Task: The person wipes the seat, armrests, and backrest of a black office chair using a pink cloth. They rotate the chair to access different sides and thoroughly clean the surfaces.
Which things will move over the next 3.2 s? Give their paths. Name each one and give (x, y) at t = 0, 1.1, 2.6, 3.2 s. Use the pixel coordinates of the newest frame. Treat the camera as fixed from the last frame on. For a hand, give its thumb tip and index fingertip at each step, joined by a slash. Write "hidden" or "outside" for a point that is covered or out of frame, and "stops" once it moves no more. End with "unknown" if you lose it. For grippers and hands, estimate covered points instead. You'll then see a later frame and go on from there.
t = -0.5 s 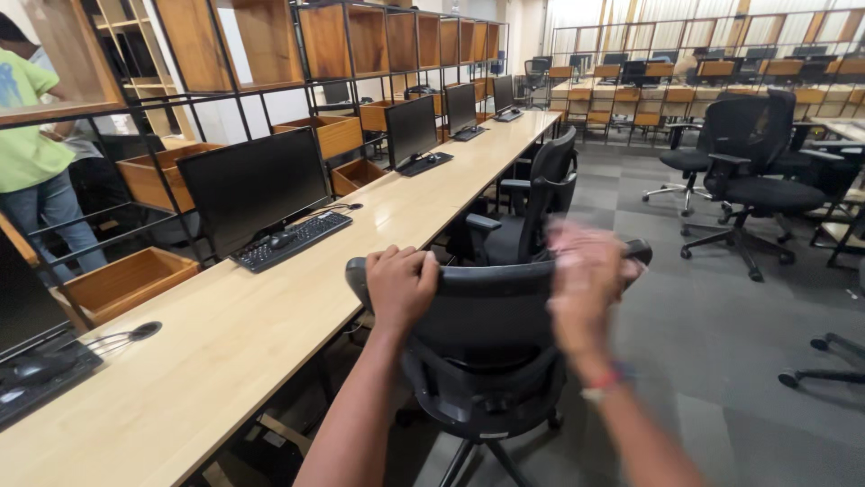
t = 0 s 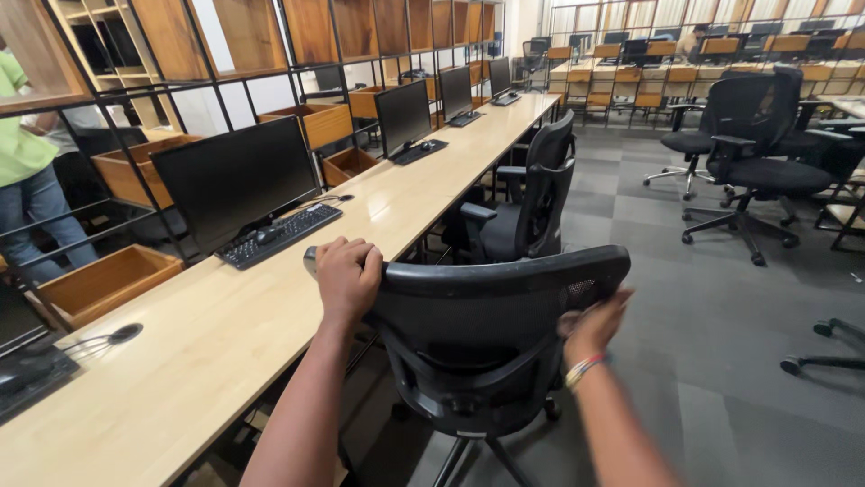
pink cloth: (578, 322) (498, 249) (523, 264) (653, 244)
left hand: (377, 251)/(377, 263) (386, 254)/(386, 263) (382, 257)/(383, 265) (398, 255)/(383, 269)
right hand: (630, 288)/(597, 285) (447, 250)/(466, 277) (451, 258)/(464, 273) (598, 252)/(624, 232)

